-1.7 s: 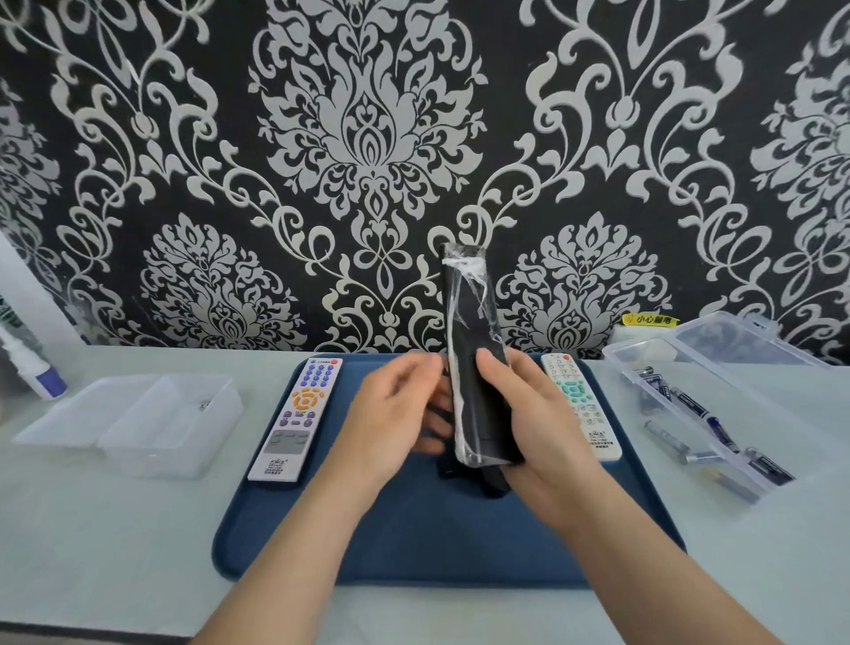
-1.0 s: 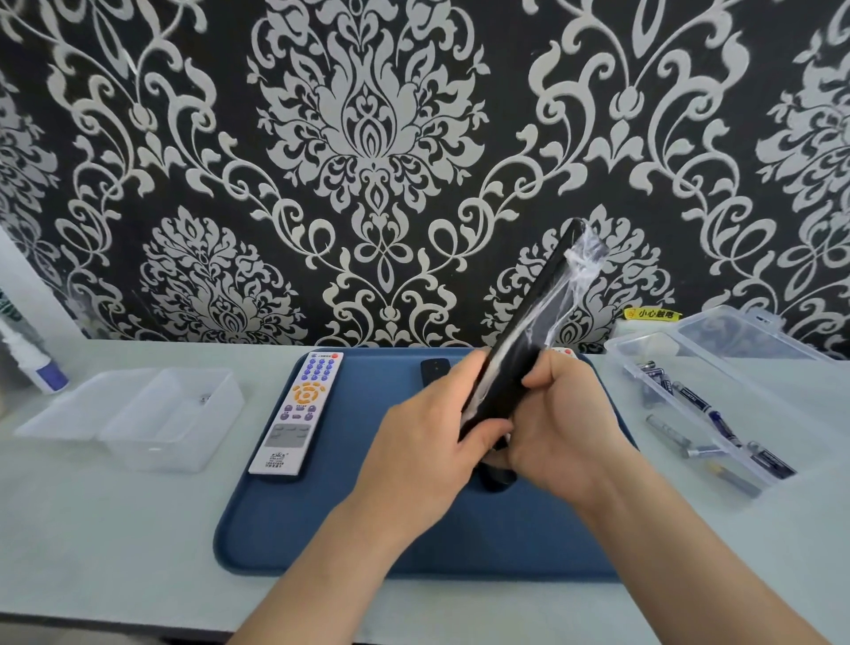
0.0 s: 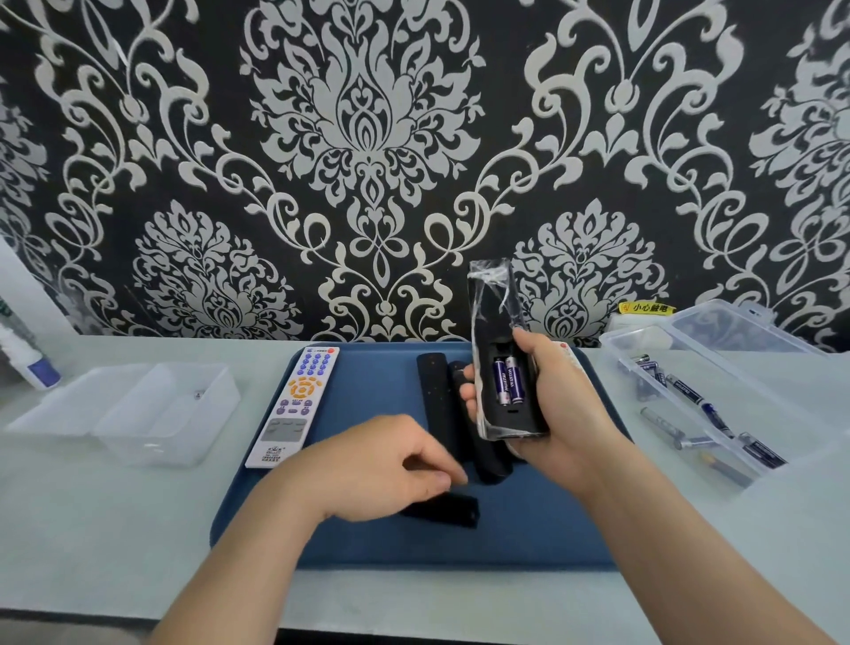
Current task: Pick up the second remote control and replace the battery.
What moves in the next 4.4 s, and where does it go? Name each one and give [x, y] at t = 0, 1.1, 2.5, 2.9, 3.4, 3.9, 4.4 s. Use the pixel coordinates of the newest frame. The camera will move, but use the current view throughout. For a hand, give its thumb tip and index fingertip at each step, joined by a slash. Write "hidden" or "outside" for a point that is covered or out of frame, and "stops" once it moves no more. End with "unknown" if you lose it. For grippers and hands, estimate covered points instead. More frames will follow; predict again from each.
black remote in plastic wrap: [502, 352] [460, 376] [461, 357] [471, 359] stops
purple battery: [515, 379] [473, 409] [474, 408] [437, 342] [404, 359] hidden hidden
purple battery: [502, 382] [463, 420] hidden [468, 396] [473, 394] [478, 402] [479, 396]
left hand: [447, 472]/[474, 473] [454, 388]/[476, 373] [467, 375]/[480, 352] [418, 337]/[384, 286] [453, 361]/[438, 361] [487, 416]/[476, 395] [488, 420]/[496, 416]
right hand: [508, 330]/[469, 357] [482, 329]/[433, 360] [480, 333]/[438, 350] [498, 321]/[437, 355] [498, 321]/[443, 355] [499, 310]/[452, 335] [492, 319]/[452, 342]

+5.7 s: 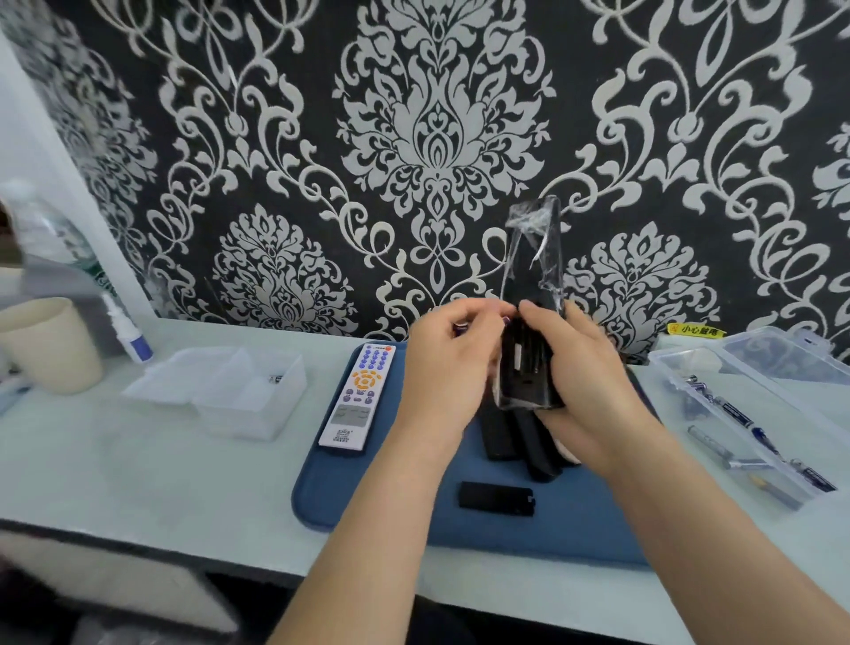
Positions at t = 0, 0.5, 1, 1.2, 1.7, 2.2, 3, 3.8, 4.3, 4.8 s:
black remote in plastic wrap: [530, 309] [397, 339] [543, 352] [651, 347] outside outside outside [638, 327] [604, 324] [610, 323]
black and gold battery: hidden hidden hidden hidden hidden hidden [801, 394] [592, 340] [581, 362] [594, 370]
black and gold battery: hidden hidden hidden hidden hidden hidden hidden [558, 339] [545, 345] [534, 350]
left hand: [496, 315]/[518, 311] [261, 325]/[283, 340] [515, 330]/[522, 336] [618, 361]/[627, 339] [714, 382]/[709, 393] [756, 416]/[764, 411] [791, 404]/[803, 402] [618, 356]/[607, 334] [586, 367]/[604, 346] [605, 383]/[614, 344]
right hand: [518, 304]/[512, 305] [384, 338]/[375, 336] [531, 346]/[522, 351] [622, 358]/[624, 342] [847, 388]/outside [847, 380]/outside outside [603, 334]/[595, 321] [632, 288]/[581, 307] [656, 292]/[607, 301]

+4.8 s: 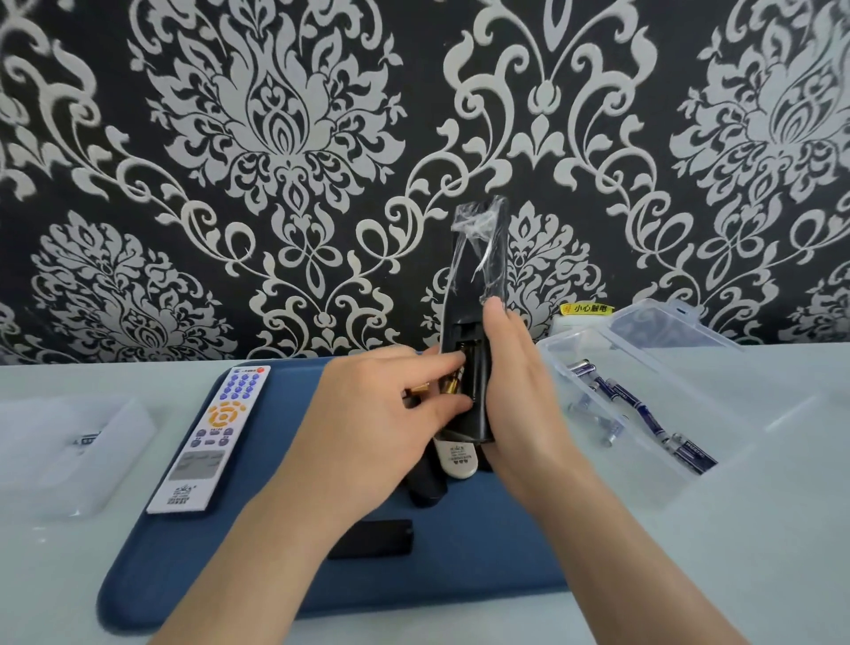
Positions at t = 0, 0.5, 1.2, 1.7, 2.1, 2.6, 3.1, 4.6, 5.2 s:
black remote in plastic wrap: [471, 322] [444, 322] [429, 332] [461, 345] [448, 346] [436, 339] [434, 352] [438, 361] [405, 369]
flat black battery cover: [373, 539] [373, 539] [373, 539] [373, 539] [373, 539] [373, 539] [373, 539] [363, 393] [413, 404]
black and gold battery: [454, 380] [439, 376] [429, 398] [463, 378] [447, 385] [440, 410] [440, 417] [440, 400] hidden
black and gold battery: [381, 367] [374, 373] [367, 375] [374, 399] [394, 373] [440, 376] [446, 391] [452, 395] [424, 391]
left hand: [467, 394]/[472, 347] [453, 410]/[438, 366] [428, 347]/[404, 362] [379, 366]/[397, 339] [385, 341]/[404, 319] [454, 372]/[447, 347] [458, 380]/[452, 361] [373, 389]/[379, 341] [405, 385]/[389, 363]
right hand: [496, 286]/[480, 294] [466, 297]/[464, 284] [440, 324]/[437, 300] [472, 327]/[431, 351] [465, 323]/[417, 354] [463, 305]/[422, 319] [466, 312]/[433, 322] [432, 339]/[412, 360] [437, 328]/[378, 367]

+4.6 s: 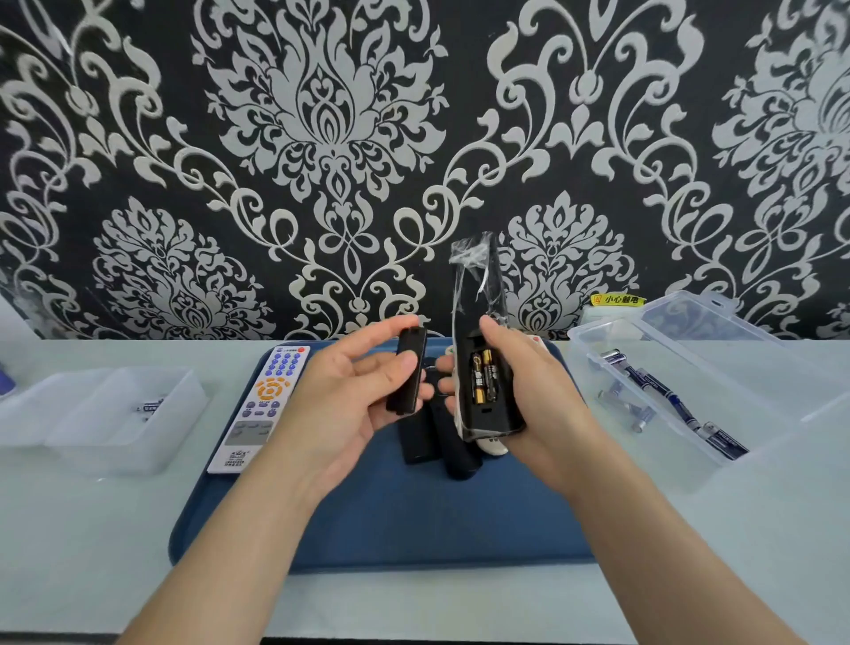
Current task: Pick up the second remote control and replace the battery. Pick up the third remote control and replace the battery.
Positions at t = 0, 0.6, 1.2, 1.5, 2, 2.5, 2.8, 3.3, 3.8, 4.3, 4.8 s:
black remote in plastic wrap: [482, 339] [455, 344] [453, 340] [463, 337] [428, 332] [330, 400] [306, 418] [304, 386] [299, 366] [295, 424] [295, 424]
flat black battery cover: [406, 370] [452, 382] [456, 383] [465, 376] hidden hidden hidden hidden hidden hidden hidden
black and gold battery: [490, 375] [465, 368] hidden hidden hidden hidden hidden hidden hidden hidden hidden
slim black remote: [417, 432] [417, 432] [417, 432] [417, 432] [417, 432] [417, 432] [417, 432] [417, 432] [370, 393] [411, 339] [459, 322]
curved black battery cover: hidden hidden hidden hidden hidden hidden hidden hidden hidden [439, 381] [467, 374]
left hand: [419, 365]/[424, 320] [449, 362]/[434, 341] [472, 374]/[457, 337] [475, 366]/[461, 332] [453, 352]/[445, 341] [315, 392]/[329, 380] [302, 416]/[308, 416] [336, 435]/[333, 378] [355, 404]/[367, 375] [436, 362]/[416, 328] [455, 334]/[462, 322]
right hand: [473, 320]/[451, 341] [478, 310]/[423, 345] [488, 309]/[430, 342] [494, 313]/[436, 321] [430, 322]/[401, 333] [327, 432]/[315, 427] [318, 442]/[312, 436] [410, 465]/[427, 436] [416, 485]/[416, 442] [441, 343]/[423, 354] [463, 331]/[444, 328]

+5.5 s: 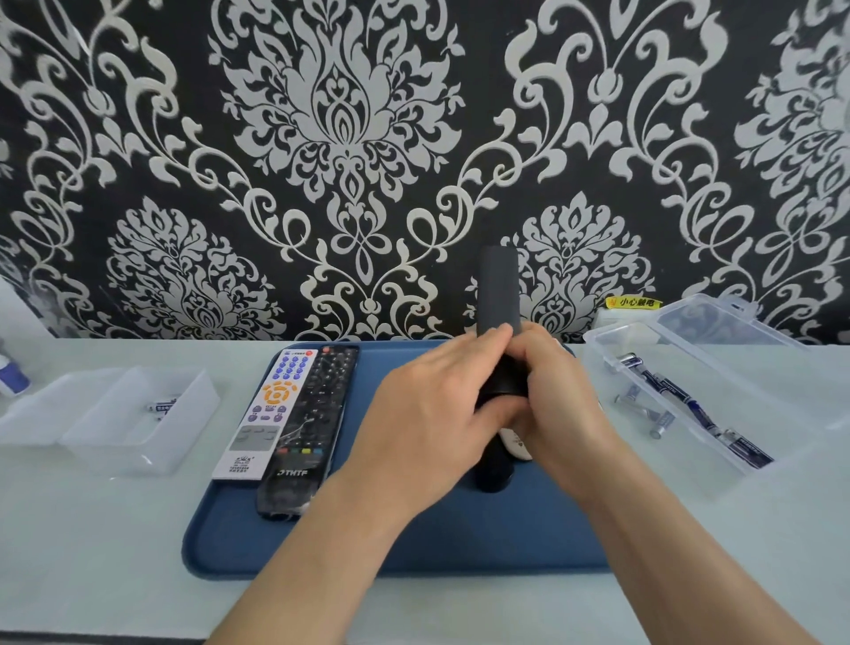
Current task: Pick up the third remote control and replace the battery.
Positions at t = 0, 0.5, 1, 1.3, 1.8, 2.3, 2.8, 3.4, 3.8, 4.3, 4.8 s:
slim black remote: [499, 326] [505, 331] [483, 319] [472, 319] [475, 321] [470, 323] [465, 324] [508, 390] [499, 426] [510, 446] [504, 446]
curved black battery cover: [502, 379] [424, 500] [426, 508] stops
blue battery: hidden [504, 374] [476, 364] [469, 370] [473, 367] [462, 361] [459, 354] [436, 367] [421, 376] [418, 380] [414, 383]
blue battery: hidden [518, 373] [492, 362] [483, 362] [489, 379] [487, 385] [485, 392] [517, 310] [483, 369] [492, 377] [486, 374]
left hand: [520, 392]/[502, 319] [449, 449]/[454, 470] [490, 385]/[484, 328] [479, 395]/[480, 335] [478, 383]/[480, 338] [470, 368]/[479, 337] [464, 361]/[464, 315] [446, 343]/[461, 359] [474, 351]/[465, 363] [495, 386]/[480, 371] [496, 388]/[496, 355]
right hand: [493, 346]/[471, 340] [518, 301]/[483, 328] [475, 358]/[453, 326] [473, 378]/[443, 333] [478, 348]/[445, 328] [470, 351]/[440, 339] [460, 352]/[435, 329] [501, 307]/[495, 322] [475, 342]/[458, 366] [482, 365]/[472, 380] [484, 368]/[473, 377]

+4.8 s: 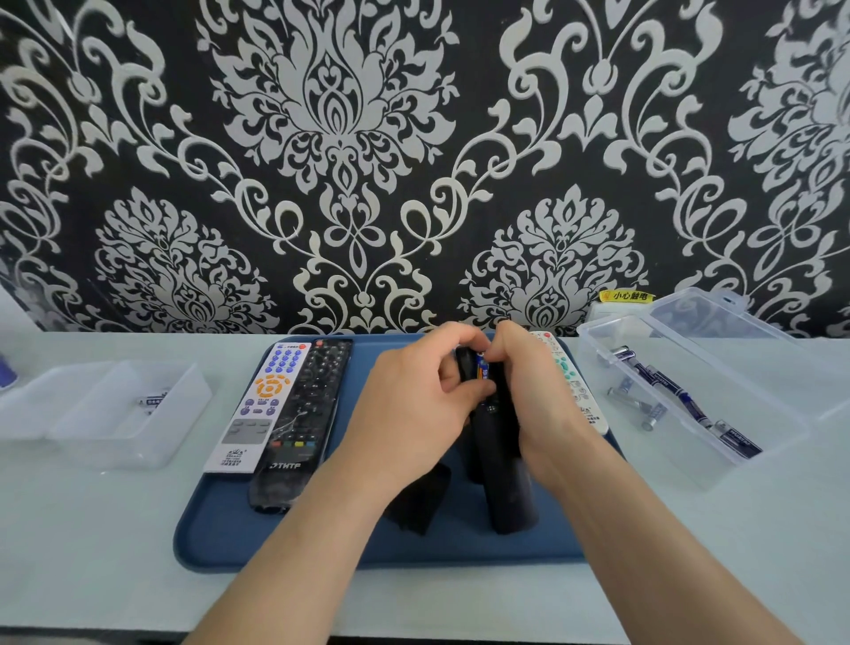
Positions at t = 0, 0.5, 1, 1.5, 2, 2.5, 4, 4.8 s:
slim black remote: [497, 436] [482, 423] [460, 436] [396, 418] [276, 395] [306, 397] [745, 390] [671, 349]
blue battery: [479, 366] [399, 351] [402, 340] hidden hidden hidden hidden hidden
left hand: [489, 380]/[490, 347] [415, 339]/[423, 347] [415, 338]/[429, 288] [342, 319]/[364, 351] [124, 329]/[163, 325] [166, 329]/[197, 318] [626, 356]/[620, 340] [619, 341]/[640, 347]
right hand: [477, 360]/[466, 369] [435, 348]/[431, 341] [402, 378]/[407, 364] [331, 372]/[330, 350] [200, 348]/[220, 330] [291, 354]/[271, 336] [711, 370]/[715, 364] [617, 322]/[631, 321]

